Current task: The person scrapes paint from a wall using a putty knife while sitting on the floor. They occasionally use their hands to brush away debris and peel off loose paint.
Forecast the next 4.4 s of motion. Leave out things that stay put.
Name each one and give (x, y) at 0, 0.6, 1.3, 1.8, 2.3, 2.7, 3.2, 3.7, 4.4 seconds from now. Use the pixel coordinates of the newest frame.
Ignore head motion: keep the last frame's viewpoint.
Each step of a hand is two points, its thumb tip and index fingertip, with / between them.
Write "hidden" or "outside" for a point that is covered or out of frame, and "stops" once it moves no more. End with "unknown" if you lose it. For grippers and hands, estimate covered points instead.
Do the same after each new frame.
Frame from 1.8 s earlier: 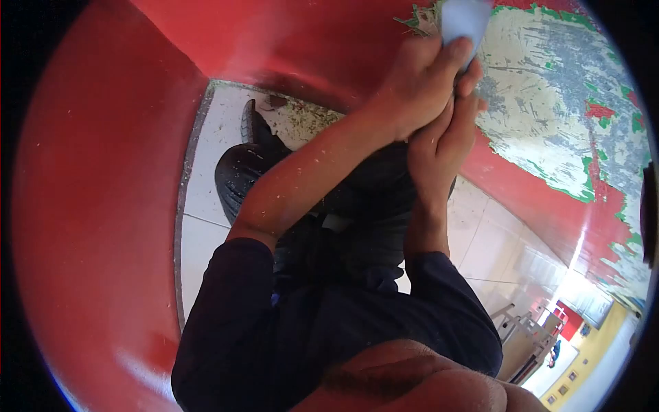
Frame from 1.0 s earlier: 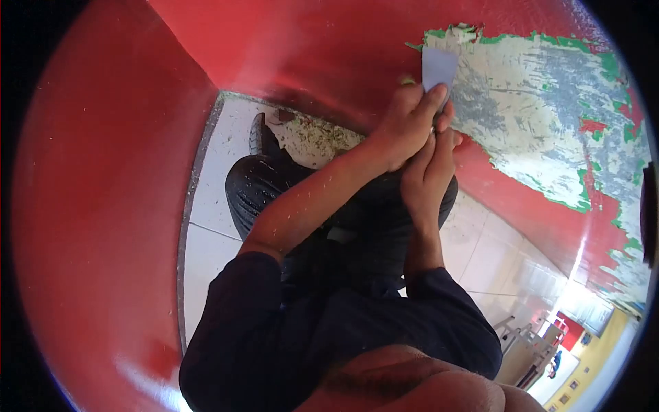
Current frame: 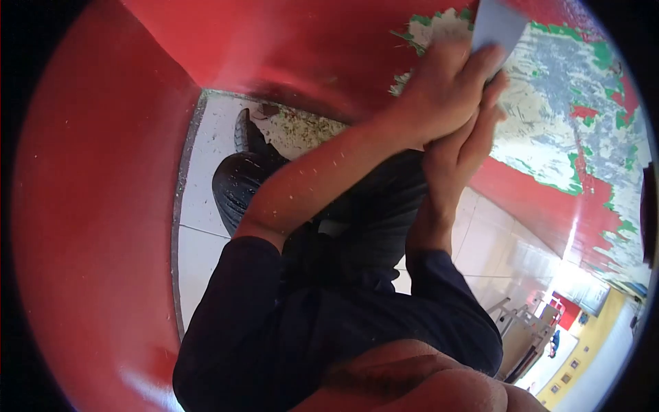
metal putty knife: (492, 56) (489, 54) (464, 107) (476, 84) (484, 93) (469, 96) (474, 87) (478, 85) (462, 86)
left hand: (497, 53)/(495, 83) (498, 55)/(494, 79) (464, 73)/(476, 102) (487, 58)/(493, 92) (497, 60)/(492, 91) (474, 67)/(475, 95) (484, 58)/(486, 92) (479, 77)/(483, 108) (467, 75)/(472, 99)
right hand: (468, 107)/(478, 76) (469, 108)/(473, 82) (451, 134)/(454, 113) (451, 113)/(475, 86) (468, 115)/(487, 84) (453, 122)/(478, 94) (463, 116)/(470, 84) (463, 127)/(480, 94) (452, 116)/(475, 85)

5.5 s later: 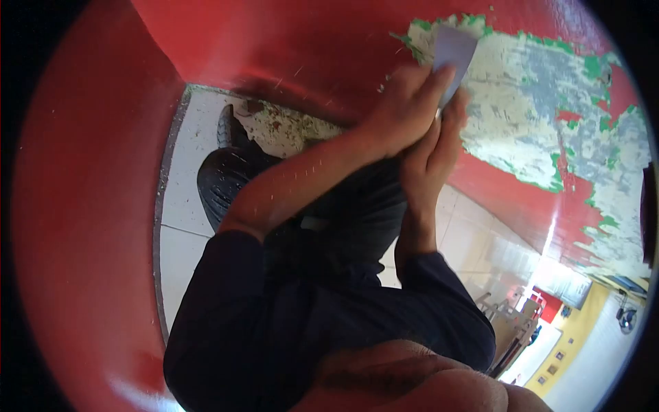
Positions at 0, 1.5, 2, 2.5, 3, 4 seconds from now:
metal putty knife: (449, 80) (422, 91) (435, 74) (456, 61) (441, 79) (472, 79)
left hand: (449, 72)/(460, 103) (418, 80)/(428, 110) (437, 66)/(446, 92) (454, 57)/(457, 87) (442, 65)/(444, 95) (474, 72)/(480, 107)
right hand: (437, 119)/(448, 88) (410, 128)/(414, 104) (427, 119)/(433, 94) (430, 113)/(443, 85) (427, 109)/(436, 80) (455, 119)/(451, 94)

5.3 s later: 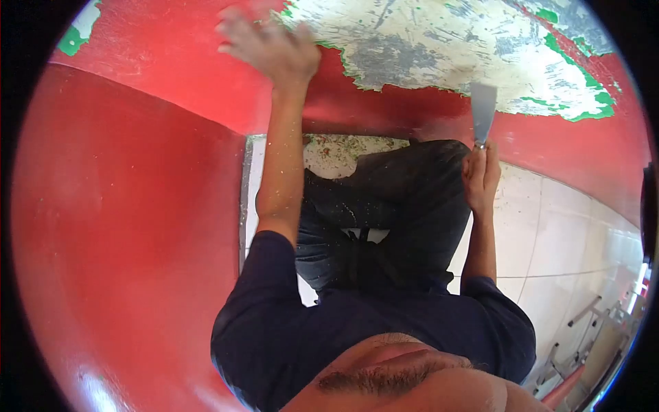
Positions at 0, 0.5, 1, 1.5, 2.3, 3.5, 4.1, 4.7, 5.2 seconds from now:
metal putty knife: (481, 130) (459, 141) (455, 143) (456, 145) (475, 146) (382, 95) (378, 87) (382, 83) (384, 85)
left hand: (307, 20)/(264, 6) (281, 18)/(272, 21) (265, 28)/(249, 24) (385, 54)/(383, 11) outside (360, 77)/(386, 90) (359, 73)/(383, 87) (367, 77)/(393, 93) (367, 73)/(395, 85)
right hand: (479, 149)/(474, 137) (462, 159)/(456, 149) (459, 163)/(454, 151) (459, 162)/(455, 150) (470, 167)/(463, 154) (389, 114)/(386, 96) (386, 110)/(383, 94) (394, 115)/(396, 100) (393, 108)/(392, 95)

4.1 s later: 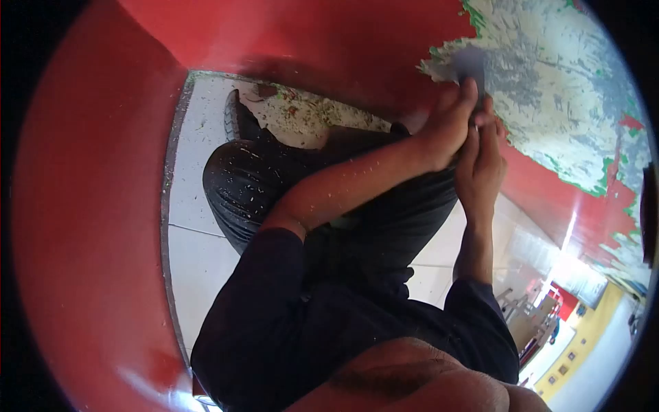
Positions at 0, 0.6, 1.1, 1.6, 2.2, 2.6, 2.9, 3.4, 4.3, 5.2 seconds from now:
metal putty knife: (476, 97) (479, 93) (484, 100) (483, 103) (482, 91) (490, 104) (494, 108) (488, 98) (495, 105) (469, 94)
left hand: (461, 66)/(482, 101) (476, 82)/(489, 115) (479, 77)/(497, 110) (479, 80)/(497, 113) (470, 64)/(493, 102) (488, 85)/(504, 123) (488, 82)/(506, 120) (481, 72)/(499, 111) (482, 71)/(502, 107) (465, 44)/(493, 85)
right hand: (472, 126)/(475, 106) (472, 133)/(477, 117) (478, 129)/(479, 111) (478, 128)/(479, 110) (482, 123)/(479, 106) (494, 141)/(491, 126) (492, 133)/(488, 122) (490, 127)/(489, 113) (498, 131)/(495, 112) (484, 104)/(486, 79)

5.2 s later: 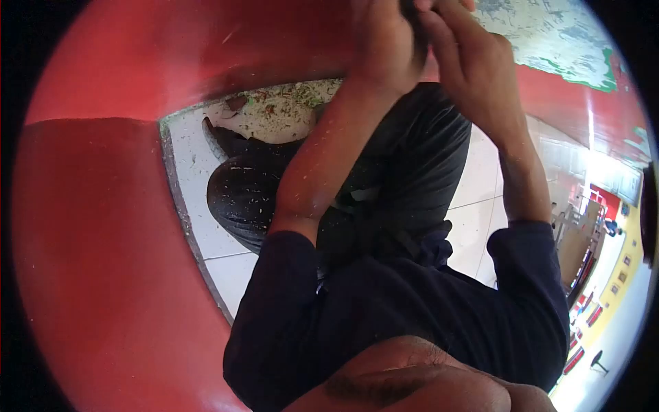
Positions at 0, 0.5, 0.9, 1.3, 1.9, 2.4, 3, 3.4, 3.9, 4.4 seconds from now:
metal putty knife: (416, 19) (470, 20) (446, 11) (426, 31) (418, 40) (423, 30) (489, 83) (461, 69) (421, 7) outside
left hand: outside outside/(491, 24) outside/(461, 19) (398, 17)/(441, 37) (387, 18)/(426, 36) (383, 16)/(421, 32) outside outside outside/(445, 8) outside
right hand: (438, 22)/outside (486, 55)/(479, 40) (456, 33)/(443, 9) (444, 59)/(437, 46) (431, 60)/(428, 49) (427, 56)/(415, 36) (486, 101)/(472, 97) (466, 94)/(456, 75) (435, 52)/(439, 8) (425, 50)/(416, 9)

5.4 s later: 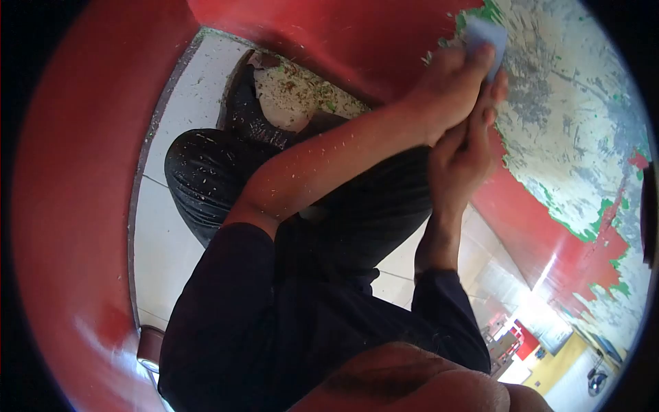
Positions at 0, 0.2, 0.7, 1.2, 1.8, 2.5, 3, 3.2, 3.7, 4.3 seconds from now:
metal putty knife: (487, 68) (484, 80) (498, 83) (502, 85) (502, 80) (494, 88) (501, 86) (500, 94) (510, 102) (510, 83)
left hand: (488, 36)/(501, 76) (488, 46)/(499, 83) (500, 59)/(512, 99) (500, 52)/(516, 95) (495, 45)/(513, 86) (492, 50)/(509, 83) (500, 53)/(515, 89) (497, 49)/(516, 87) (511, 63)/(523, 101) (501, 37)/(524, 69)
right hand: (461, 120)/(477, 86) (462, 121)/(480, 86) (476, 133)/(495, 100) (485, 130)/(496, 95) (484, 133)/(494, 99) (488, 122)/(489, 102) (489, 117)/(485, 101) (488, 129)/(494, 99) (496, 142)/(498, 116) (502, 126)/(506, 103)

